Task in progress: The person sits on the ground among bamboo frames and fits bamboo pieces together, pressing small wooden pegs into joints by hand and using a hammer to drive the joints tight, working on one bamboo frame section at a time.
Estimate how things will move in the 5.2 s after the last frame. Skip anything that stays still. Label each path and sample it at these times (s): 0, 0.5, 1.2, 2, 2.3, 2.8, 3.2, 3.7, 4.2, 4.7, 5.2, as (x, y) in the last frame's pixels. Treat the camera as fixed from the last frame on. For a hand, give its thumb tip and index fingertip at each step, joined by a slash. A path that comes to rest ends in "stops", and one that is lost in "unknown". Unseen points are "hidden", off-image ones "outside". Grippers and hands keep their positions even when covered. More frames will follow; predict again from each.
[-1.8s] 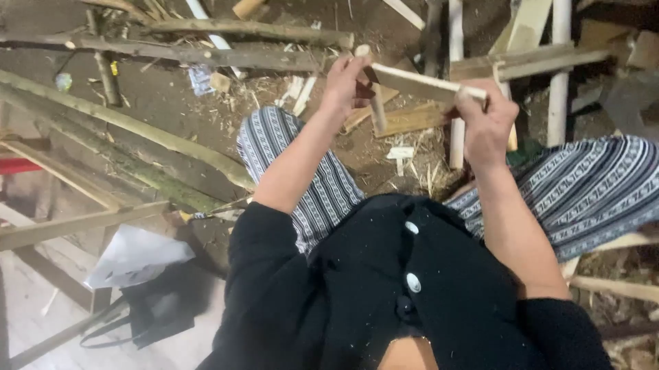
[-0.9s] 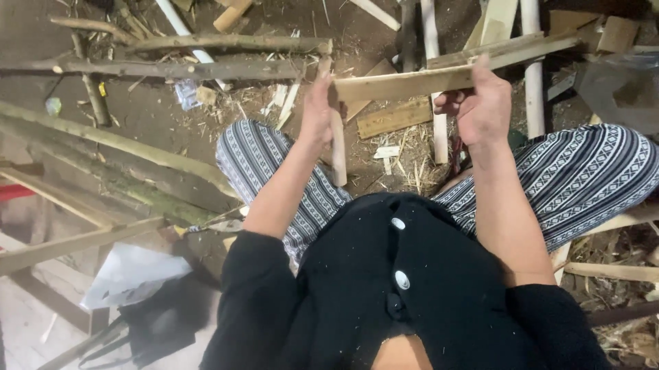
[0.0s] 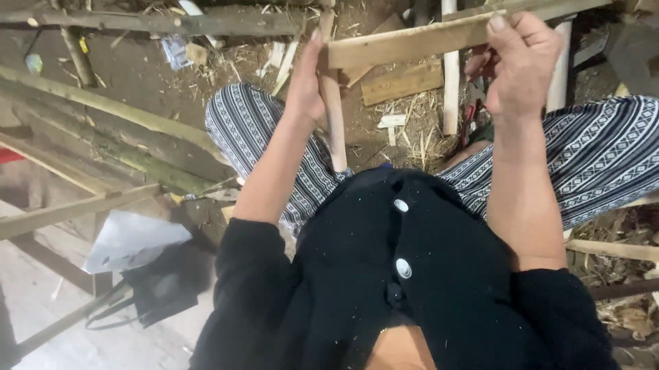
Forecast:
wooden slat joined to a round peg leg: (391, 46) (372, 65) (360, 53) (341, 82) (339, 85) (341, 89) (337, 97) (344, 99) (340, 99) stops
left hand: (316, 35)/(335, 42) (326, 51)/(320, 47) (420, 24)/(407, 38) (412, 66)/(394, 69) (410, 62)/(388, 68) (407, 68)/(394, 66) (402, 73)/(395, 73) (417, 79)/(419, 52) (408, 78)/(410, 59) (409, 79)/(416, 64) (405, 70)/(410, 69)
right hand: (498, 18)/(490, 25) (448, 29)/(442, 32) (477, 41)/(475, 31) (452, 57)/(445, 47) (449, 59)/(447, 58) (449, 63)/(451, 64) (449, 66)/(453, 66) (452, 58)/(449, 61) (442, 67)/(439, 64) (442, 67)/(438, 64) (447, 62)/(444, 50)

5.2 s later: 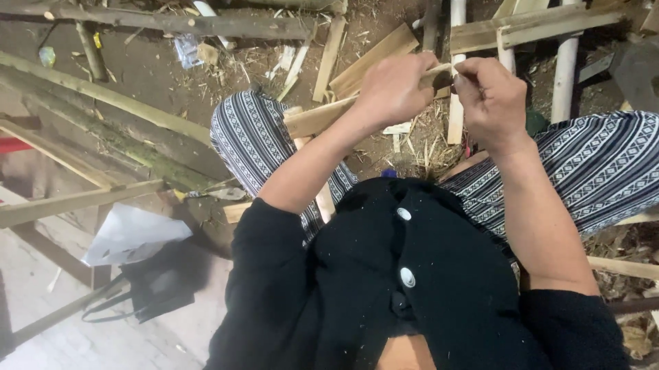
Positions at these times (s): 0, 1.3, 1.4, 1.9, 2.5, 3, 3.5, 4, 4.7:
wooden slat joined to a round peg leg: (352, 107) (332, 92) (314, 78) (211, 104) (186, 94) (192, 86) (316, 70) (379, 101) (382, 108)
hammer with wooden handle: hidden (303, 134) (303, 134) (303, 134) (304, 138) (306, 139) (458, 67) (462, 61) (408, 85)
left hand: (418, 85)/(423, 84) (377, 68)/(363, 65) (350, 61)/(344, 39) (263, 53)/(253, 33) (180, 36)/(182, 27) (186, 31)/(177, 4) (323, 33)/(315, 20) (384, 82)/(369, 75) (387, 89)/(367, 78)
right hand: (461, 80)/(458, 68) (531, 55)/(537, 46) (519, 61)/(526, 51) (453, 76)/(454, 72) (343, 172)/(342, 156) (342, 167)/(337, 164) (450, 119)/(460, 99) (452, 107)/(460, 95) (416, 115)/(425, 111)

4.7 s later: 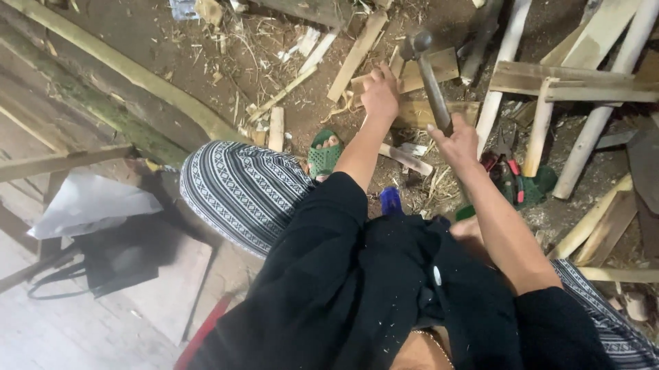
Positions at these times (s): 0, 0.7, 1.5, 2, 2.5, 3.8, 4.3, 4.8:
wooden slat joined to a round peg leg: (389, 101) (392, 98) (389, 96) (395, 94) (392, 102) (456, 169) (463, 180) (465, 182)
hammer with wooden handle: (435, 95) (440, 92) (423, 90) (454, 126) (447, 147) (484, 188) stops
left hand: (400, 80)/(380, 61) (397, 82)/(381, 61) (392, 82)/(380, 63) (405, 82)/(391, 60) (421, 69)/(417, 47) (450, 164)/(460, 135) (452, 175)/(461, 149) (459, 171)/(474, 157)
right hand: (431, 128)/(441, 124) (433, 120)/(445, 117) (423, 113)/(435, 118) (442, 142)/(445, 140) (438, 153)/(440, 153) (498, 177)/(492, 170) (487, 193)/(486, 187) (487, 178)/(478, 185)

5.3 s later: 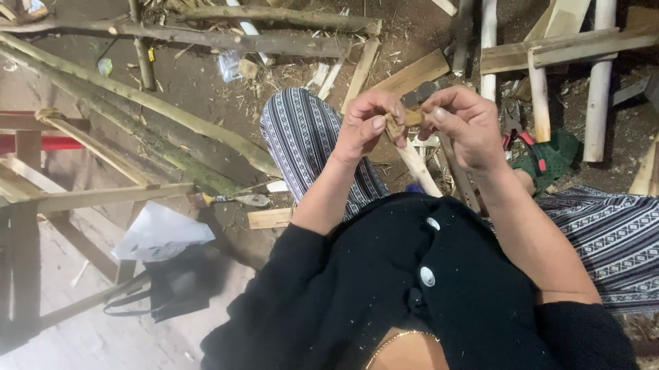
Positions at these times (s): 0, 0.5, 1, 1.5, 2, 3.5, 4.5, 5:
wooden slat joined to a round peg leg: (396, 131) (358, 117) (351, 112) (358, 121) (360, 118) (414, 33) (420, 68) (424, 85)
left hand: (383, 120)/(396, 109) (332, 87)/(342, 83) (332, 77)/(345, 59) (356, 95)/(357, 70) (364, 83)/(366, 55) (361, 63)/(371, 46) (364, 76)/(387, 93) (383, 103)/(401, 131)
right hand: (432, 113)/(430, 107) (390, 157)/(406, 121) (402, 153)/(395, 145) (405, 161)/(400, 151) (407, 164)/(400, 151) (400, 116)/(400, 95) (492, 54)/(488, 39) (478, 66)/(476, 64)

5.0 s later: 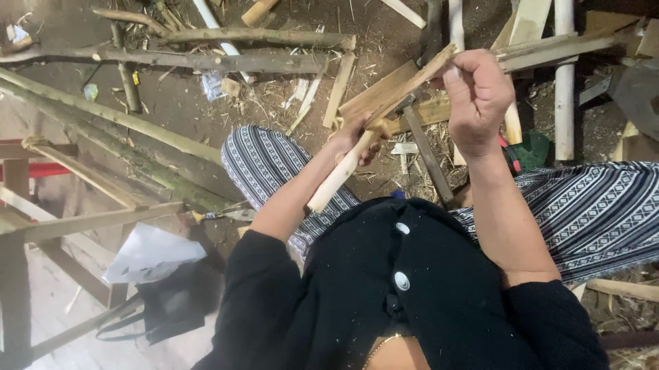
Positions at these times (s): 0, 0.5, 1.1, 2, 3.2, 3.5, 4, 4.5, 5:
wooden slat joined to a round peg leg: (404, 90) (409, 105) (413, 131) (339, 66) (274, 53) (289, 51) (309, 48) (346, 58) (366, 53)
second wooden slat joined to a round peg leg: (541, 56) (541, 56) (541, 56) (541, 56) (541, 56) (563, 60) (552, 46) (439, 27) (483, 97)
left hand: (368, 110)/(387, 136) (391, 130)/(405, 156) (415, 167)/(427, 153) (335, 88)/(354, 112) (263, 74)/(301, 71) (275, 68)/(314, 74) (298, 63)/(320, 50) (329, 63)/(359, 66) (357, 85)/(325, 82)
right hand: (449, 70)/(447, 68) (435, 83)/(425, 69) (419, 91)/(414, 87) (521, 70)/(522, 65) (488, 98)/(498, 85) (522, 116)/(546, 104) (527, 94)/(541, 84) (444, 88)/(451, 60) (487, 74)/(495, 53)

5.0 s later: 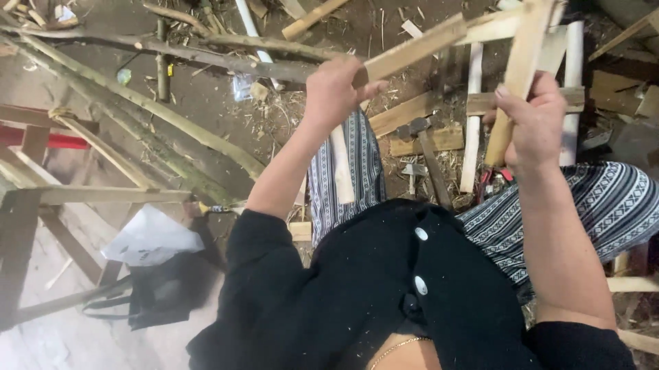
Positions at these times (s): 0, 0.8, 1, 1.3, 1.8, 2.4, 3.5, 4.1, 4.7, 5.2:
wooden slat joined to a round peg leg: (396, 60) (387, 94) (384, 95) (384, 93) (386, 95) (371, 111) (367, 101) (369, 109) (367, 103) (361, 102)
second wooden slat joined to a round peg leg: (523, 62) (474, 108) (469, 107) (456, 111) (450, 111) (432, 118) (444, 114) (425, 125) (460, 115) (462, 113)
left hand: (384, 87)/(354, 82) (373, 118)/(345, 101) (371, 118)/(345, 100) (370, 119)/(344, 103) (374, 120)/(342, 112) (418, 65)/(406, 83) (418, 82)/(429, 54) (417, 78)/(430, 70) (412, 81)/(421, 63) (414, 81)/(423, 63)
right hand: (504, 90)/(512, 73) (454, 109)/(461, 91) (450, 110)/(456, 93) (446, 112)/(449, 99) (447, 76)/(448, 91) (445, 78)/(447, 97) (425, 96)/(433, 102) (438, 85)/(438, 100) (427, 91)/(431, 100) (424, 86)/(434, 103)

